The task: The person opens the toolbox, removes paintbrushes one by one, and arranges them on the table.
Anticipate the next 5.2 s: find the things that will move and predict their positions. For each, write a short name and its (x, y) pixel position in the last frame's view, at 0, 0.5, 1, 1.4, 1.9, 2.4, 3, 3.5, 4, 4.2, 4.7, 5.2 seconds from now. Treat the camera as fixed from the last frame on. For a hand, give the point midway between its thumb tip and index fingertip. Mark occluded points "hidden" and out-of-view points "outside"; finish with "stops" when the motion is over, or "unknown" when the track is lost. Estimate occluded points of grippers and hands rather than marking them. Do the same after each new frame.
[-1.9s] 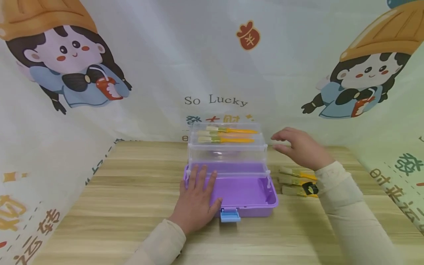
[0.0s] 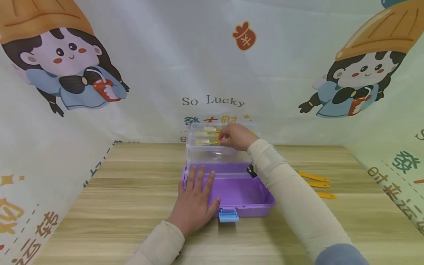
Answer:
paintbrush with orange handle: (221, 141) (220, 143) (223, 140) (230, 133) (240, 137) (262, 150) (301, 174) (311, 200) (310, 203) (309, 203) (335, 207) (335, 207)
right hand: (214, 143) (214, 144) (216, 142) (221, 136) (231, 140) (253, 152) (287, 173) (297, 198) (296, 202) (295, 198) (264, 156) (225, 136)

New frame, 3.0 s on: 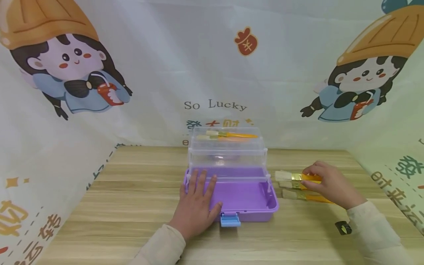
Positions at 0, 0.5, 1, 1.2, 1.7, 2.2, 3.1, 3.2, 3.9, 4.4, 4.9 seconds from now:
paintbrush with orange handle: (303, 177) (314, 204) (312, 207) (312, 207) (336, 210) stops
right hand: (290, 177) (299, 202) (298, 206) (297, 202) (266, 159) (227, 139) (213, 139) stops

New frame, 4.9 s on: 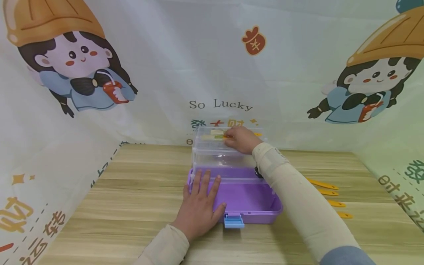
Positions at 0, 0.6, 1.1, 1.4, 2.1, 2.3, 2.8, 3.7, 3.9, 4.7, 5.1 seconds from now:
paintbrush with orange handle: (225, 137) (226, 136) (227, 137) (226, 137) (226, 136) (227, 137) (228, 136) (229, 132) (230, 131) (265, 150) (298, 178)
right hand: (218, 139) (219, 138) (219, 137) (218, 137) (218, 137) (218, 138) (219, 137) (219, 134) (220, 133) (252, 151) (281, 178)

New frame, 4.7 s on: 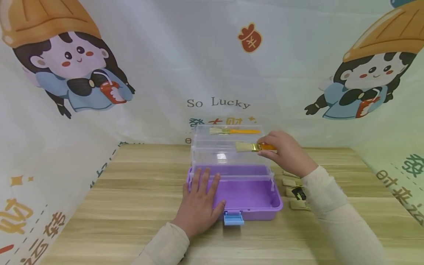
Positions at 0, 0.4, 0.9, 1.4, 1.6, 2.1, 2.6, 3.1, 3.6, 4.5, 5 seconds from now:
paintbrush with orange handle: (261, 147) (295, 174) (320, 209) (320, 218) (319, 218) (291, 220) stops
paintbrush with orange handle: (235, 131) (235, 131) (235, 131) (235, 131) (235, 131) (235, 131) (232, 131) (232, 133) (233, 135) (244, 125) (275, 157)
right hand: (250, 149) (279, 175) (304, 210) (305, 217) (303, 216) (262, 152) (224, 132) (225, 133) (225, 135) (235, 129) (262, 158)

